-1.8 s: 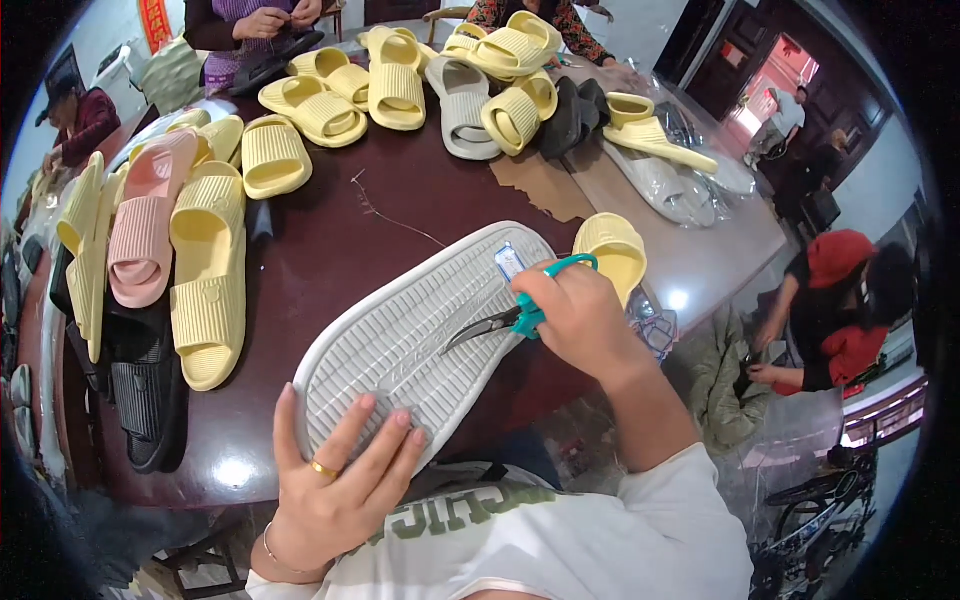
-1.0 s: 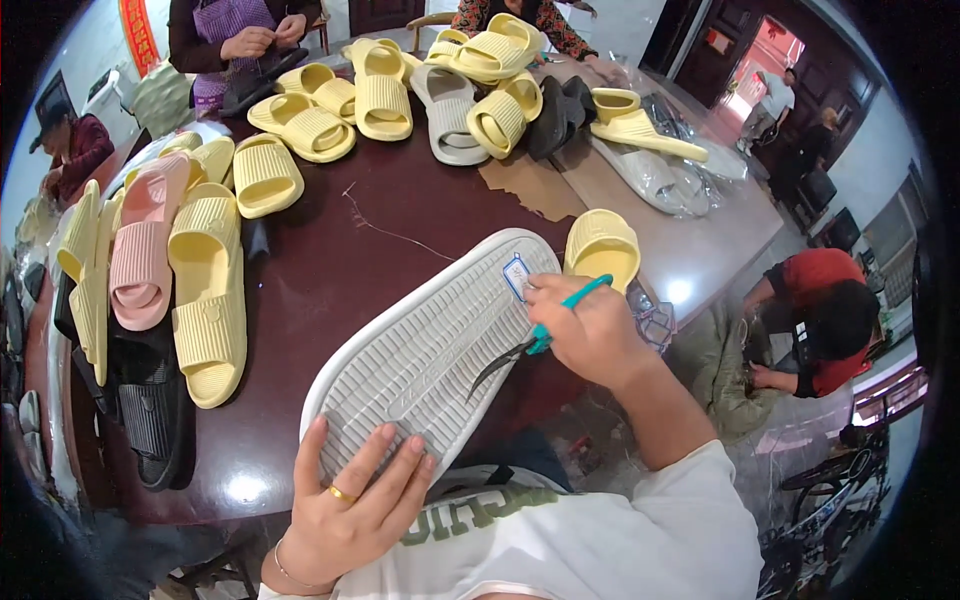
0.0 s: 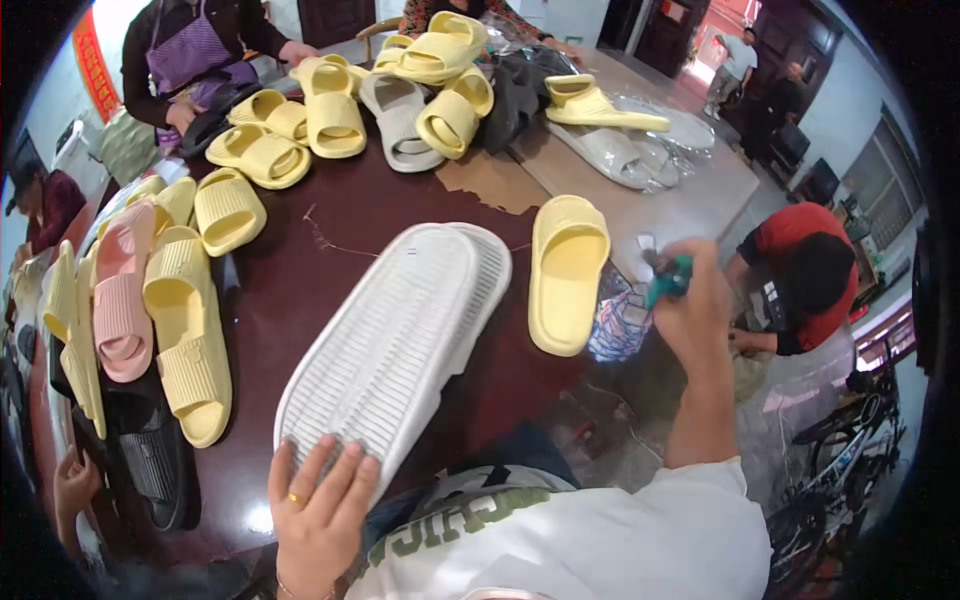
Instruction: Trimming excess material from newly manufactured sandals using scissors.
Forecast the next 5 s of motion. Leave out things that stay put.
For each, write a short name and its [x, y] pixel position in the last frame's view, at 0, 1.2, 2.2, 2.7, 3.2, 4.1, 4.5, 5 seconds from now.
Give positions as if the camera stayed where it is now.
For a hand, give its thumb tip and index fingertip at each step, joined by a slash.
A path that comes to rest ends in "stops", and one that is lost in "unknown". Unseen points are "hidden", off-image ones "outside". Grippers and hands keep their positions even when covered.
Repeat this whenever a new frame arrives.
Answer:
teal-handled scissors: [666, 274] [441, 338] [418, 418] [420, 435] [408, 406] [625, 308] [557, 328] [419, 289]
light grey sandal: [378, 357] [244, 382] [242, 389] [241, 387] [240, 386] [240, 379] [235, 390] [246, 412]
light grey sandal: [477, 292] [382, 303] [384, 331] [384, 329] [385, 330] [386, 327] [373, 335] [351, 335]
blue-bordered sticker: hidden [314, 347] [385, 414] [388, 411] [381, 409] [614, 290] hidden hidden
left hand: [364, 490]/[372, 466] [260, 501]/[249, 470] [380, 464]/[382, 437] [377, 467]/[382, 443] [373, 466]/[381, 446] [371, 465]/[375, 450] [354, 484]/[334, 444] [223, 545]/[198, 521]
right hand: [659, 277]/[672, 249] [449, 340]/[433, 315] [432, 409]/[409, 403] [430, 429]/[418, 426] [421, 396]/[394, 390] [636, 326]/[631, 288] [543, 339]/[556, 298] [422, 299]/[419, 265]

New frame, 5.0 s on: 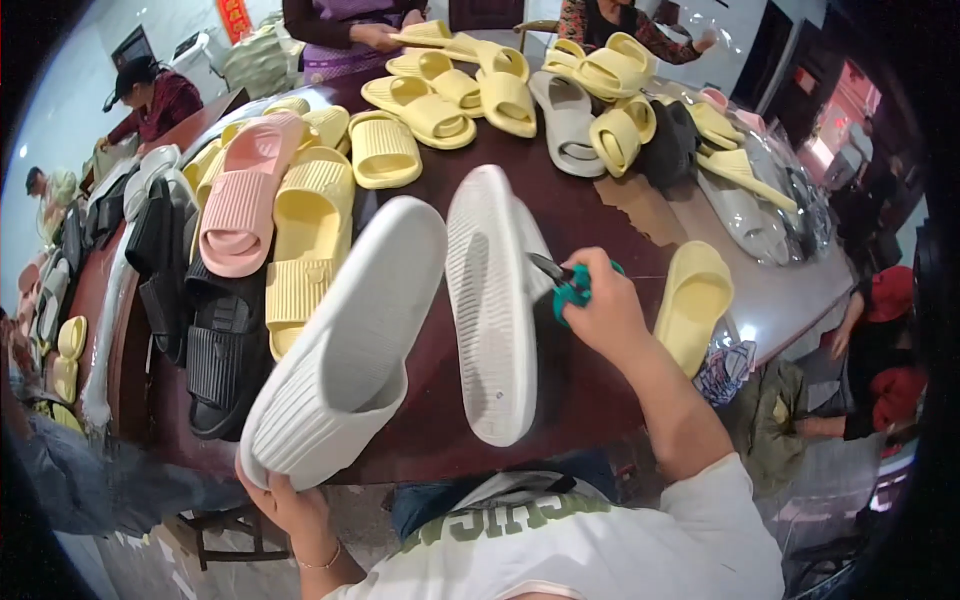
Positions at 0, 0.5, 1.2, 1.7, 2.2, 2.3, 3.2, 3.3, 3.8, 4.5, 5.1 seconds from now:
teal-handled scissors: [570, 283] [499, 230] [488, 250] [524, 246] [523, 251] [519, 253] [557, 240] [555, 243] [552, 241] [487, 290] [603, 152]
light grey sandal: [348, 345] [385, 428] [371, 448] [370, 433] [392, 404] [401, 402] [460, 381] [461, 381] [379, 358] [160, 217] [166, 215]
light grey sandal: [495, 304] [429, 305] [442, 305] [473, 289] [480, 335] [479, 338] [500, 311] [501, 311] [420, 283] [198, 193] [204, 191]
left hand: [266, 466]/[246, 434] [255, 498]/[238, 468] [251, 500]/[233, 474] [238, 495]/[198, 459] [291, 462]/[273, 421] [310, 459]/[291, 418] [467, 468]/[409, 411] [469, 468]/[430, 415] [370, 433]/[351, 407] [166, 302]/[146, 259] [431, 364]/[444, 349]
right hand: [569, 293]/[578, 262] [485, 255]/[496, 226] [485, 265]/[485, 226] [511, 259]/[531, 219] [505, 258]/[525, 231] [502, 267]/[519, 241] [557, 249]/[568, 228] [557, 251]/[570, 233] [530, 253]/[542, 241] [474, 311]/[488, 275] [594, 156]/[604, 144]

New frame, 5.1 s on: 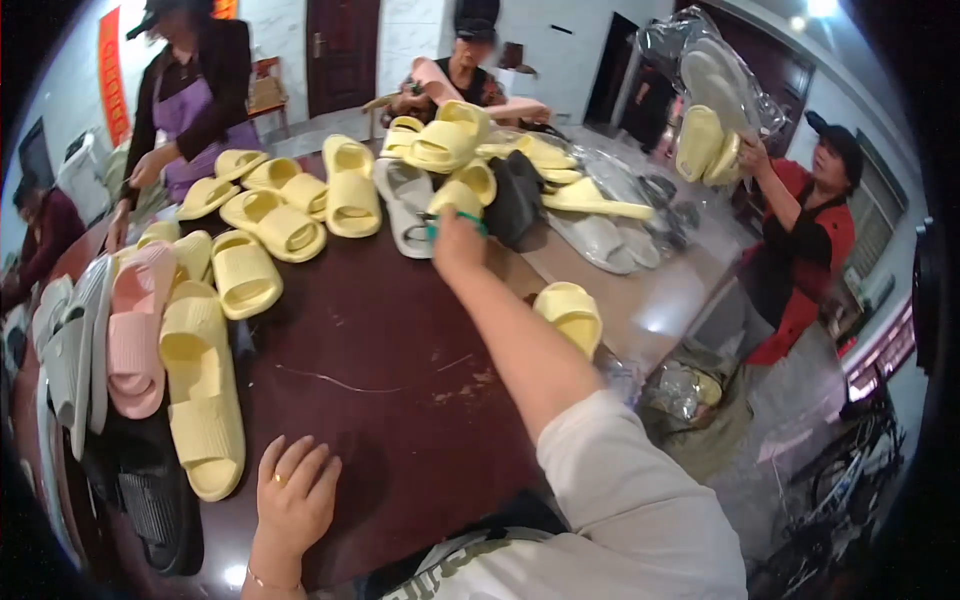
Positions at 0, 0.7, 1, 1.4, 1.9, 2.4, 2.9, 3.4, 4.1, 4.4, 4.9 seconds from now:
teal-handled scissors: [447, 225] [598, 241] [550, 279] [437, 400] [339, 433] [326, 429] [590, 345] [620, 404] [472, 420] [528, 391] [518, 376]
yellow ribbed sandal: [474, 183] [500, 217] [358, 358] [285, 424] [327, 484] [352, 479] [331, 455] [296, 406] [353, 470] [390, 463] [275, 408]
yellow ribbed sandal: [454, 207] [487, 185] [324, 309] [199, 356] [276, 399] [284, 398] [281, 364] [279, 327] [381, 427] [429, 405] [372, 354]
red-bordered sticker: hidden [430, 198] [276, 380] [219, 413] [306, 410] [421, 382] [527, 350] hidden hidden hidden hidden
left hand: [331, 474]/[337, 459] [336, 478]/[327, 453] [289, 471]/[260, 404] [284, 455]/[239, 405] [325, 467]/[276, 403] [342, 481]/[301, 418] [302, 468]/[272, 413] [261, 475]/[230, 437] [320, 490]/[321, 445] [331, 495]/[319, 443] [325, 483]/[305, 445]
right hand: [439, 232]/[446, 217] [570, 234]/[580, 219] [517, 297]/[517, 262] [417, 430]/[413, 395] [338, 432]/[315, 404] [350, 414]/[325, 398] [554, 346]/[575, 319] [631, 414]/[626, 388] [460, 440]/[463, 396] [491, 403]/[518, 359] [512, 362]/[511, 353]

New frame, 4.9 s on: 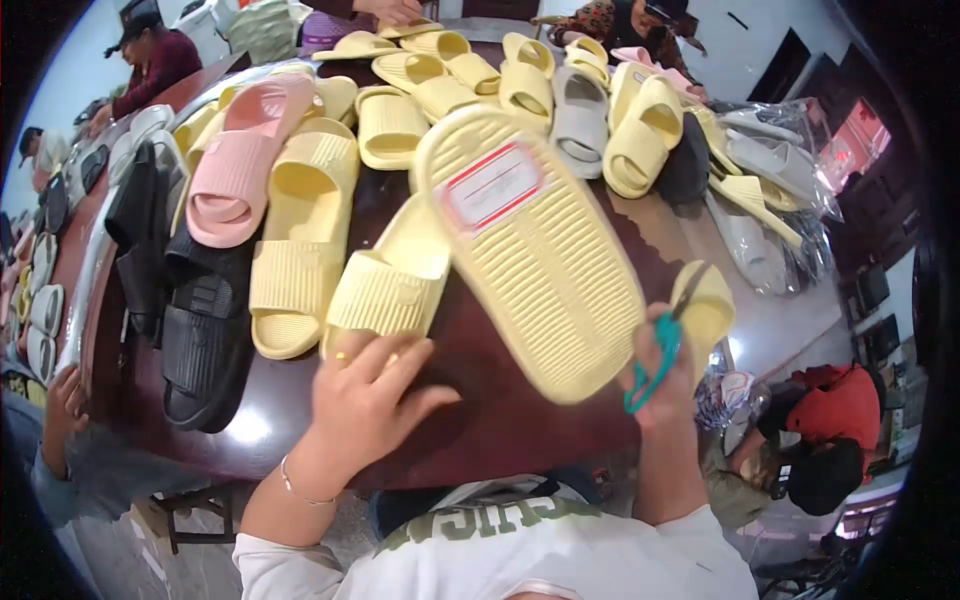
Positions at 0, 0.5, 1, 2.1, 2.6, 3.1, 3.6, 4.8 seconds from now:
teal-handled scissors: [665, 339] [585, 314] [557, 301] [593, 271] [730, 353] [740, 382] [738, 397] [590, 381]
yellow ribbed sandal: [393, 277] [397, 268] [397, 268] [397, 268] [397, 268] [397, 268] [397, 268] [412, 268]
yellow ribbed sandal: [528, 255] [454, 298] [474, 327] [485, 329] [477, 319] [481, 320] [483, 328] [536, 316]
red-bordered sticker: [490, 186] [415, 220] [552, 266] [553, 278] [685, 359] hidden hidden hidden
left hand: [425, 379]/[426, 331] [421, 369]/[396, 312] [434, 382]/[424, 312] [427, 393]/[431, 324] [408, 382]/[407, 313] [400, 381]/[403, 311] [421, 376]/[419, 327] [421, 346]/[400, 258]
right hand: [669, 323]/[664, 312] [543, 340]/[561, 309] [517, 325]/[544, 286] [565, 284]/[587, 253] [702, 372]/[721, 326] [723, 400]/[741, 374] [716, 387]/[737, 367] [562, 381]/[596, 343]

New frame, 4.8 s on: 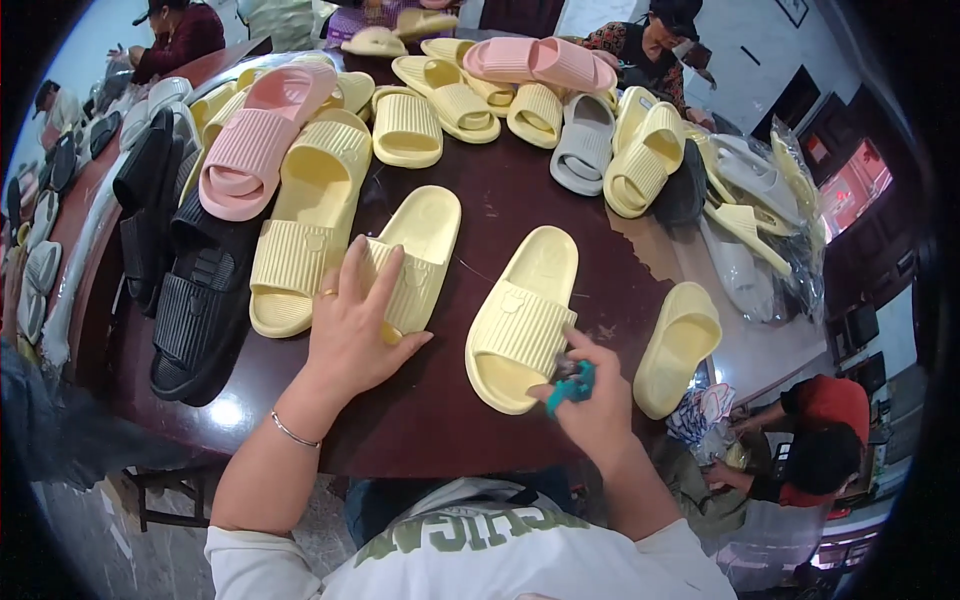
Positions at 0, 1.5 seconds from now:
teal-handled scissors: [571, 384] [666, 359]
yellow ribbed sandal: [408, 262] [447, 360]
yellow ribbed sandal: [523, 318] [564, 379]
left hand: [410, 339]/[399, 250] [407, 406]/[438, 299]
right hand: [544, 383]/[580, 347] [657, 361]/[660, 336]

